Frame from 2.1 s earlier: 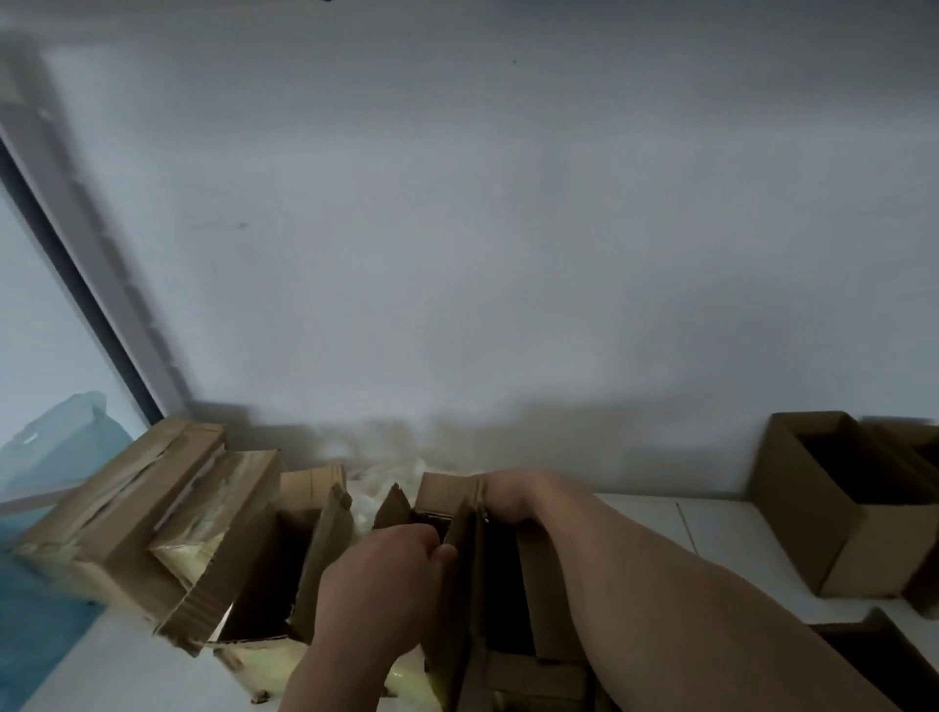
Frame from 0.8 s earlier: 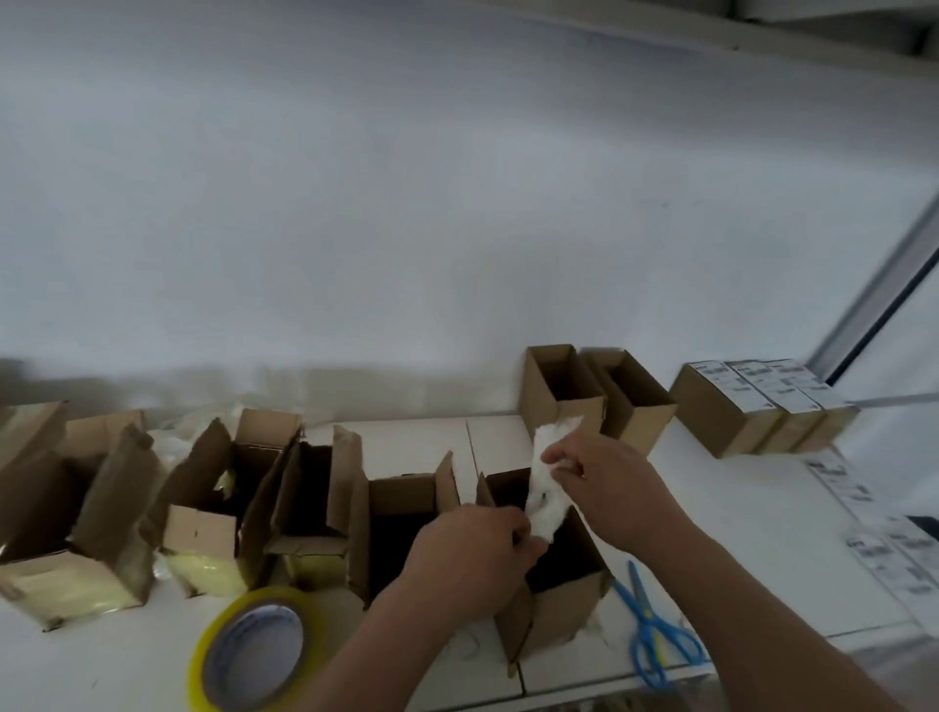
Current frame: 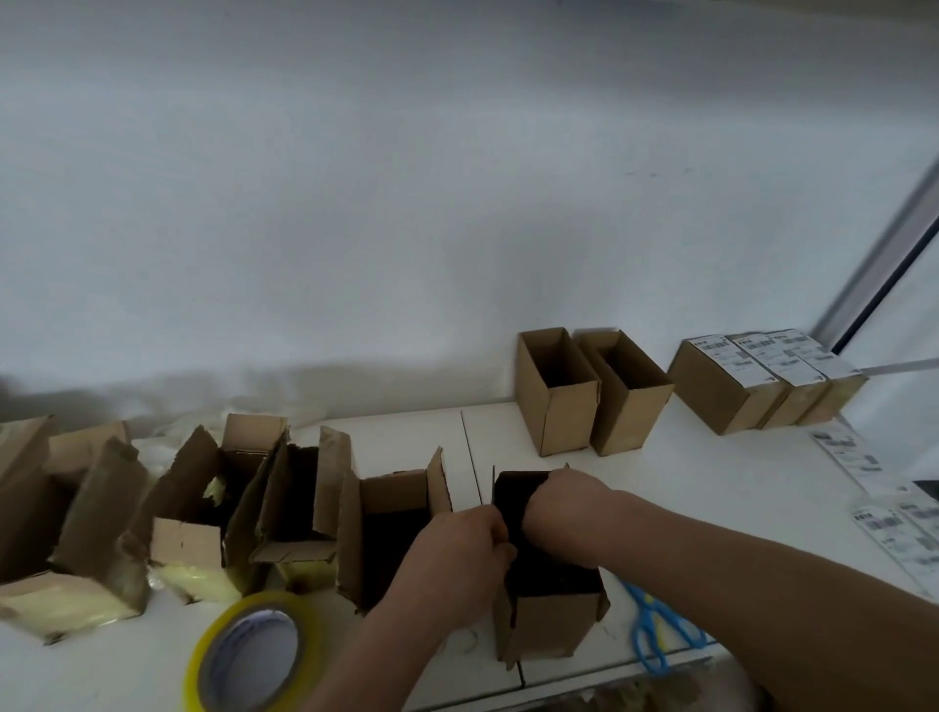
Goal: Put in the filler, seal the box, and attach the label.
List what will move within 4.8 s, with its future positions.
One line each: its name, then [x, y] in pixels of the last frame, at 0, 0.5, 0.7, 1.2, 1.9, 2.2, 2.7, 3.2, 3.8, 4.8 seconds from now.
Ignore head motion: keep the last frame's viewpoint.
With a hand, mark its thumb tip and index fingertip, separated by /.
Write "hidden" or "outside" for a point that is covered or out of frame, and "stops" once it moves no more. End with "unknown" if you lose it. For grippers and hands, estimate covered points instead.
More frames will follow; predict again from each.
small plain cardboard box: [546, 575] [496, 557] [489, 546] hidden hidden hidden hidden hidden hidden [516, 564]
white plastic filler piece: [507, 542] [461, 550] stops
crumpled white plastic filler wad: hidden hidden hidden hidden hidden [112, 418] [187, 348] [220, 418] [244, 443] [302, 395]
open yellow-taped cardboard box with torn hole: [210, 514] [210, 514] [210, 514] [210, 514] [210, 514] [210, 514] [218, 518] [223, 524] [215, 530] [242, 451]
left hand: [511, 534]/[509, 539] [470, 525]/[465, 533] [432, 509]/[439, 508] [174, 432]/[181, 436] [89, 440]/[104, 439] [108, 430]/[119, 426] [160, 424]/[165, 418] [186, 427]/[192, 422] [176, 426]/[184, 420] [232, 409]/[245, 403]
right hand: [554, 531]/[566, 529] [442, 458]/[429, 473] [385, 418]/[370, 433] [206, 396]/[218, 404] [165, 444]/[186, 444] [144, 389]/[163, 388] [226, 299]/[224, 313] [254, 375]/[264, 401] [250, 421]/[255, 400] [347, 359]/[334, 361]

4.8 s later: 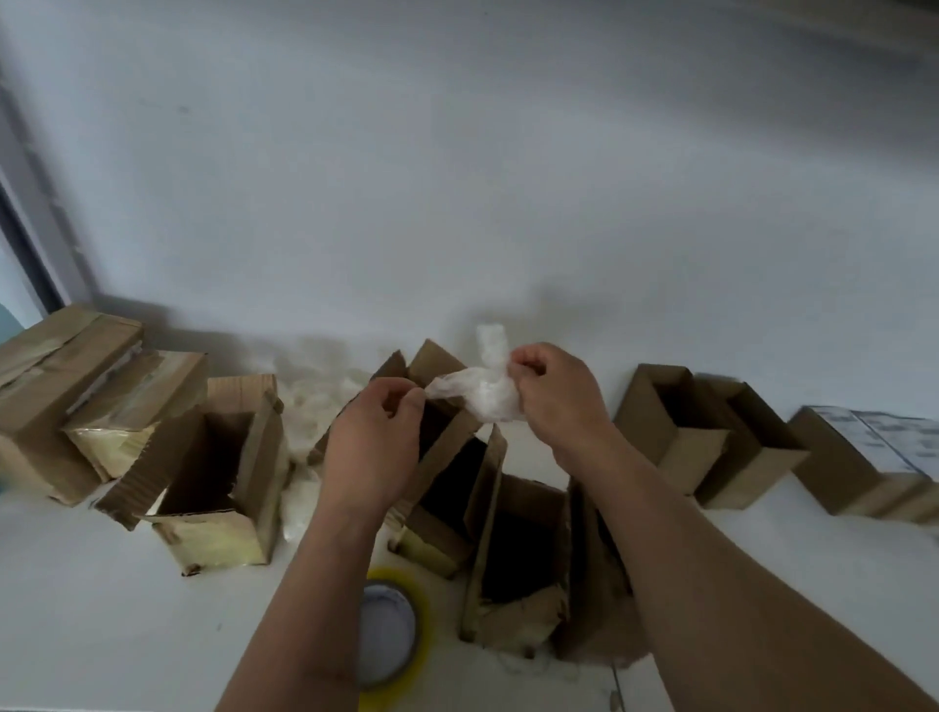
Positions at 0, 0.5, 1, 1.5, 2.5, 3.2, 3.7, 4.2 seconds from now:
small plain cardboard box: [599, 595] [599, 595] [599, 595] [599, 595] [623, 597] [605, 591] [625, 594] [625, 586]
crumpled white plastic filler wad: [484, 385] [587, 390] [586, 392] [672, 512] hidden [640, 575] stops
open yellow-taped cardboard box with torn hole: [408, 426] [468, 430] [423, 462] [433, 472] stops
left hand: [413, 384]/[418, 380] [516, 444]/[502, 456] [496, 443]/[468, 471] [637, 509]/[608, 521] [637, 566]/[611, 558] [666, 605]/[622, 508] [665, 622]/[652, 505] [700, 650]/[648, 540]
right hand: [515, 357]/[502, 356] [614, 390]/[607, 379] [613, 380]/[597, 369] [713, 488]/[703, 480] [635, 578]/[623, 575] [645, 524]/[621, 527] [672, 526]/[656, 516] [679, 502]/[649, 484]

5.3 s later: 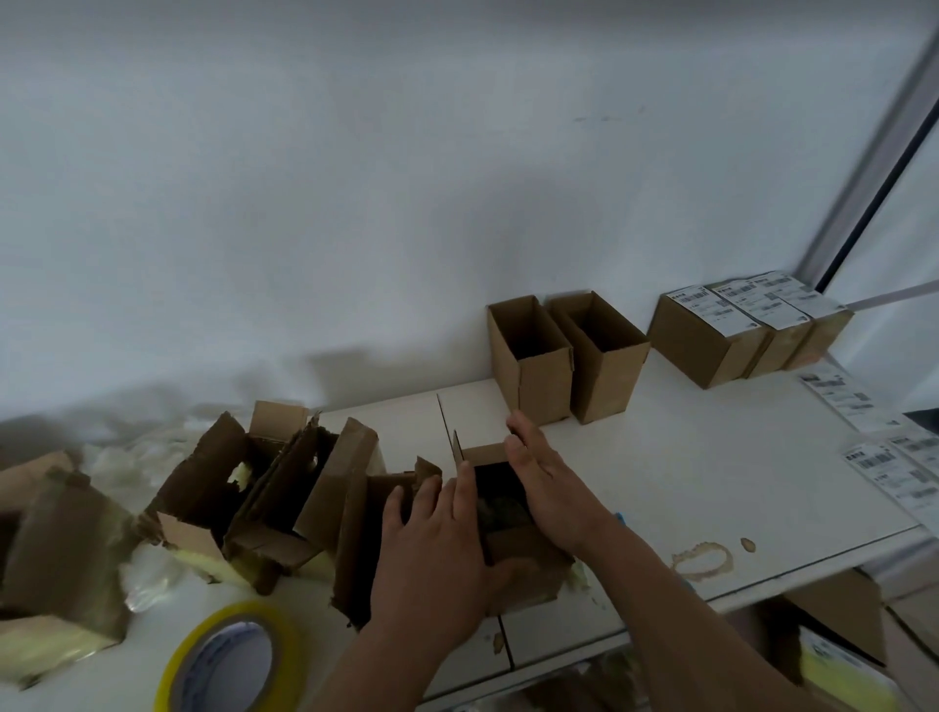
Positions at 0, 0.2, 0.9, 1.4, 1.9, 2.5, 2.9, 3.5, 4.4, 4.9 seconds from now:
small plain cardboard box: [514, 529] [514, 528] [510, 535] [505, 535] [506, 535] [507, 543] [477, 616] [509, 601] stops
yellow tape roll: [229, 667] [229, 667] [229, 667] [229, 667] [229, 667] [229, 667] [229, 667] [230, 685] [520, 567] [575, 526]
left hand: [531, 538]/[467, 449] [539, 556]/[478, 447] [509, 519]/[491, 459] [501, 520]/[470, 462] [501, 516]/[473, 463] [476, 493]/[457, 451] [294, 555]/[294, 535] outside [487, 499]/[483, 479] [504, 420]/[514, 431]
right hand: [507, 438]/[508, 412] [517, 437]/[506, 416] [511, 459]/[498, 435] [503, 479]/[506, 432] [505, 482]/[526, 436] [506, 467]/[509, 439] [436, 507]/[430, 478] [349, 628]/[349, 583] [550, 530]/[536, 546] [565, 454]/[573, 478]

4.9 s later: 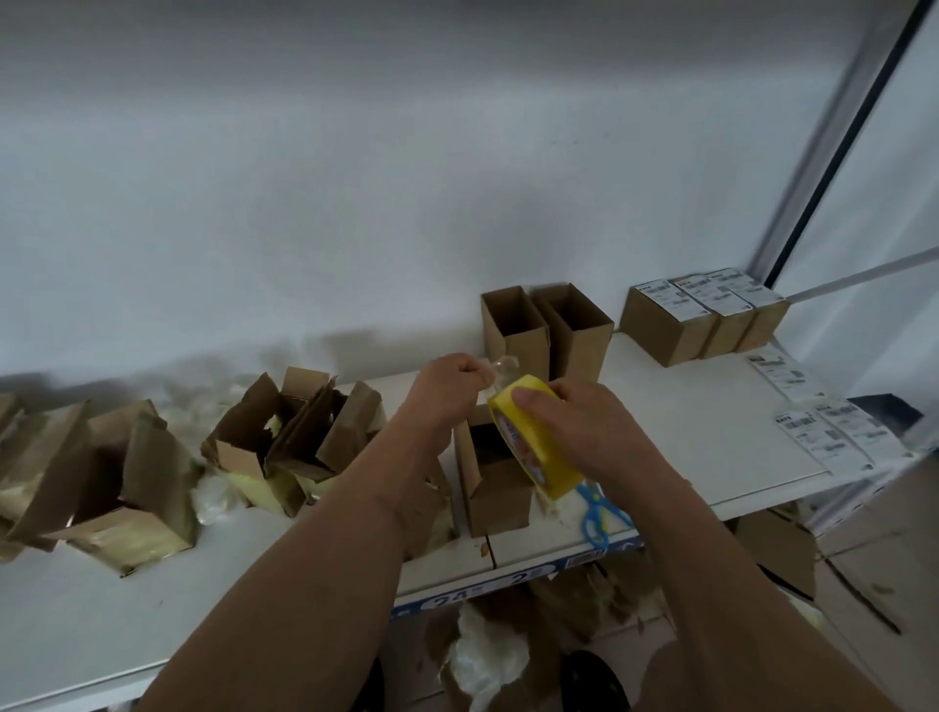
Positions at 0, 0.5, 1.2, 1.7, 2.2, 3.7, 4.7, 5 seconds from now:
small plain cardboard box: [494, 477] [483, 475] [485, 481] [484, 496] [478, 487] [480, 500] [489, 492] [490, 488]
yellow tape roll: [534, 437] [514, 468] [499, 461] [505, 462] [498, 487] [498, 487] [513, 568] [509, 576]
left hand: [488, 370]/[494, 379] [471, 400]/[480, 396] [477, 395]/[478, 398] [461, 394]/[458, 399] [457, 389]/[456, 393] [510, 409]/[498, 404] [508, 411]/[496, 416] [510, 409]/[491, 405]
right hand: [524, 381]/[529, 398] [471, 407]/[502, 427] [475, 397]/[483, 422] [478, 387]/[507, 412] [464, 407]/[500, 417] [472, 400]/[512, 401] [509, 496]/[513, 525] [499, 514]/[508, 548]

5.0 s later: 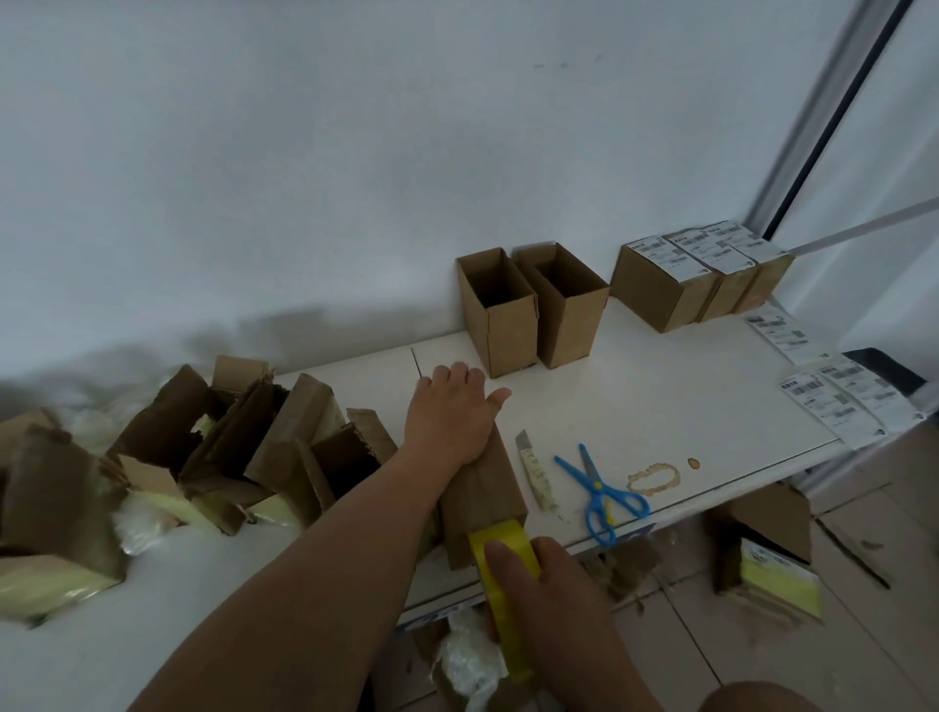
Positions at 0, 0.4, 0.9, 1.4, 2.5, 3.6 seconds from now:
small plain cardboard box: [478, 484] [479, 489] [472, 477] [463, 455] [456, 441] [458, 440]
yellow tape roll: [508, 595] [511, 602] [506, 614] [486, 573] [491, 551] [497, 559]
pale utility knife: [536, 473] [536, 473] [536, 473] [536, 473] [536, 473] [514, 415]
left hand: [498, 392]/[475, 388] [493, 403]/[479, 408] [529, 486]/[480, 419] [499, 485]/[463, 413] [481, 448]/[460, 402] [459, 497]/[467, 510]
right hand: [494, 528]/[506, 566] [486, 537]/[498, 572] [489, 569]/[496, 594] [466, 548]/[469, 543] [478, 474]/[483, 525] [521, 430]/[526, 429]

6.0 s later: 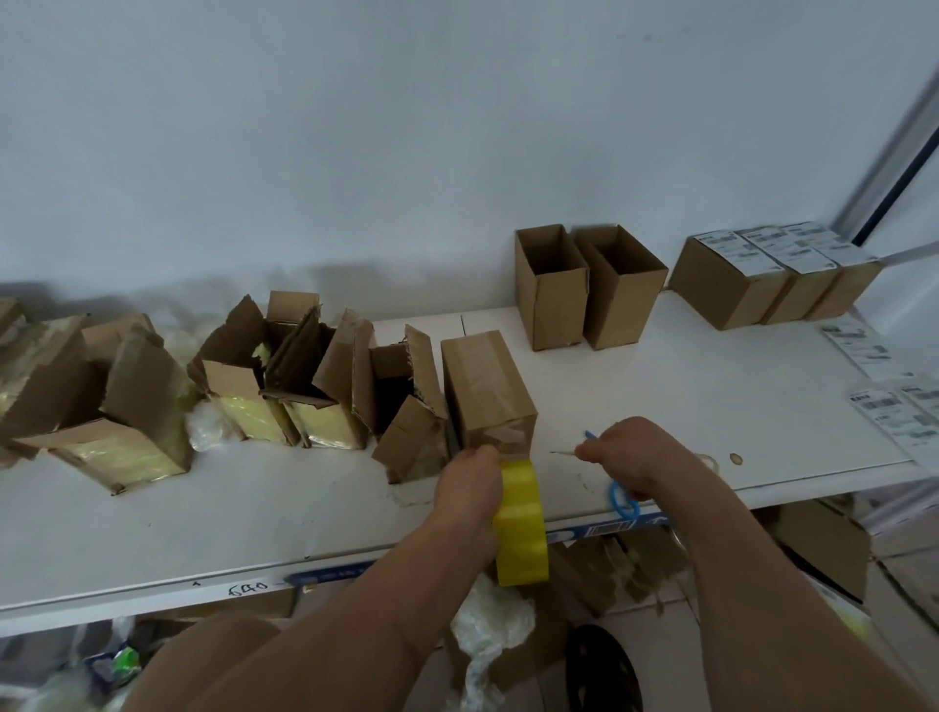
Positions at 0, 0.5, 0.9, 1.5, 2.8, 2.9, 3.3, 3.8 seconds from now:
yellow tape roll: [518, 521] [504, 524] [464, 529] [458, 515] [431, 517] [412, 521] [310, 514] [347, 509]
pale utility knife: [572, 454] hidden hidden hidden [561, 470] [561, 470] [561, 470] hidden
left hand: [502, 452]/[505, 457] [493, 447]/[498, 451] [466, 449]/[473, 454] [463, 437]/[473, 436] [436, 457]/[431, 464] [419, 468]/[409, 481] [401, 484]/[388, 489] [662, 446]/[657, 433]
right hand: [584, 452]/[597, 460] [486, 428]/[488, 384] [484, 432]/[487, 393] [483, 445]/[480, 432] [459, 467]/[452, 454] [462, 462]/[457, 449] [485, 460]/[478, 461] [688, 449]/[681, 438]

